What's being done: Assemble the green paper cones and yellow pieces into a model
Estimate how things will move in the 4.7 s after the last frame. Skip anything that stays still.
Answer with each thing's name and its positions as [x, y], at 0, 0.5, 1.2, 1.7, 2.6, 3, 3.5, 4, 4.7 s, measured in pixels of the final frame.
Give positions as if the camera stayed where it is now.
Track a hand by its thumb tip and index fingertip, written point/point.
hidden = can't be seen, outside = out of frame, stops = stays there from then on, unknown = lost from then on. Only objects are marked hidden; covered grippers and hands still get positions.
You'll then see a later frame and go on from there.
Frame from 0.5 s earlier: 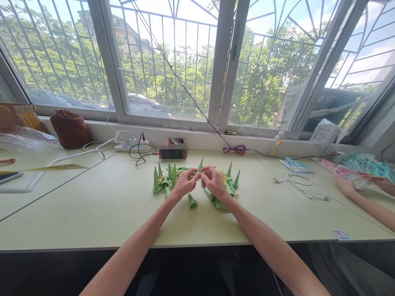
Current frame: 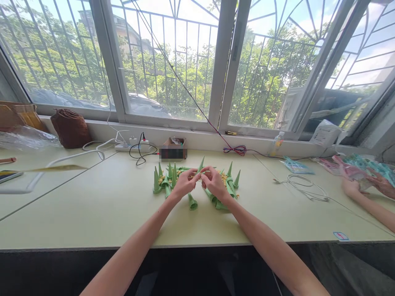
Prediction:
right hand: [202, 175]/[201, 174] [202, 176]/[201, 175] [202, 176]/[201, 175] [202, 176]/[201, 175] [201, 176]/[201, 175] [201, 174]/[200, 173] [209, 167]/[206, 168] [203, 171]/[201, 172] [202, 172]/[202, 173]

